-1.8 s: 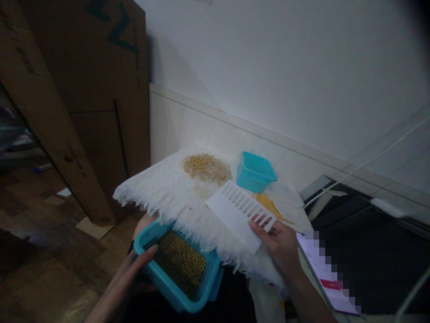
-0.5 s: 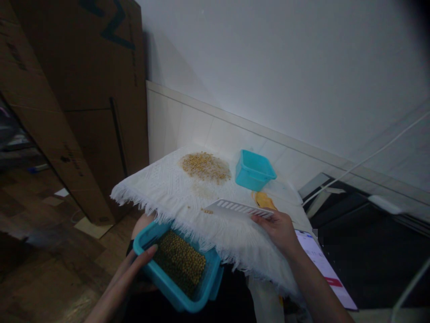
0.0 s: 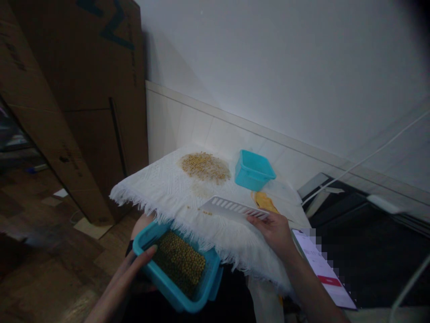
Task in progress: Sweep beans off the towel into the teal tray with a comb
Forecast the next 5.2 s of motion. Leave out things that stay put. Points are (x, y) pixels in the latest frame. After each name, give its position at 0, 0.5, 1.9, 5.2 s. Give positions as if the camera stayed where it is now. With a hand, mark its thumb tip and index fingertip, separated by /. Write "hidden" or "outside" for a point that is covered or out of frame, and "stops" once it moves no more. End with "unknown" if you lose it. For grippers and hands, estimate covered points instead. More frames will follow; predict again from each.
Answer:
white slotted plastic comb: (234, 211) (235, 223) (216, 221) (231, 177)
right hand: (246, 214)/(244, 215) (248, 225)/(244, 225) (227, 227)/(221, 226) (233, 183)/(231, 188)

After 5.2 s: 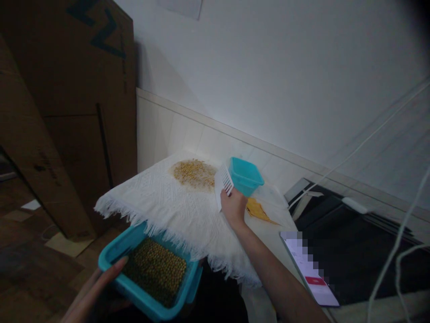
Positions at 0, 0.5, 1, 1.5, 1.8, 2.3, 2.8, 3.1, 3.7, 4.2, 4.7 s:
white slotted plastic comb: (223, 185) (216, 187) (207, 186) (199, 182) (192, 186) (187, 188) (183, 189) (201, 183) (226, 207) (222, 209) (222, 215)
right hand: (225, 190)/(223, 195) (218, 192)/(215, 199) (212, 198)/(208, 203) (207, 189)/(203, 188) (201, 192)/(196, 190) (198, 194)/(193, 192) (195, 195)/(190, 191) (211, 192)/(209, 192) (237, 213)/(236, 215) (232, 215)/(231, 219) (233, 221)/(231, 224)

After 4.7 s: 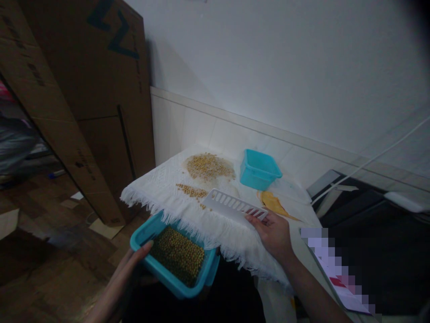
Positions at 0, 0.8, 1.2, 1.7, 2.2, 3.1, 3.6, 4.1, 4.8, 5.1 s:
white slotted plastic comb: (234, 207) (229, 198) (224, 199) (216, 215) (217, 196) (204, 205) (211, 212) (205, 220) (199, 185) (194, 183)
teal tray of beans: (175, 254) (176, 255) (173, 253) (171, 252) (168, 251) (163, 247) (162, 249) (163, 248) (156, 246) (155, 245)
left hand: (151, 239)/(152, 236) (153, 238)/(152, 232) (150, 238)/(149, 236) (149, 238)/(148, 235) (145, 237)/(145, 234) (139, 230)/(141, 231) (137, 233)/(140, 232) (138, 234)/(141, 233) (132, 233)/(135, 231) (128, 233)/(134, 231)
right hand: (245, 213)/(244, 216) (240, 205)/(239, 209) (234, 206)/(233, 209) (229, 218)/(229, 220) (227, 203)/(226, 204) (217, 211)/(215, 213) (223, 220)/(221, 222) (218, 224)/(215, 228) (208, 194)/(206, 196) (199, 188)/(198, 193)

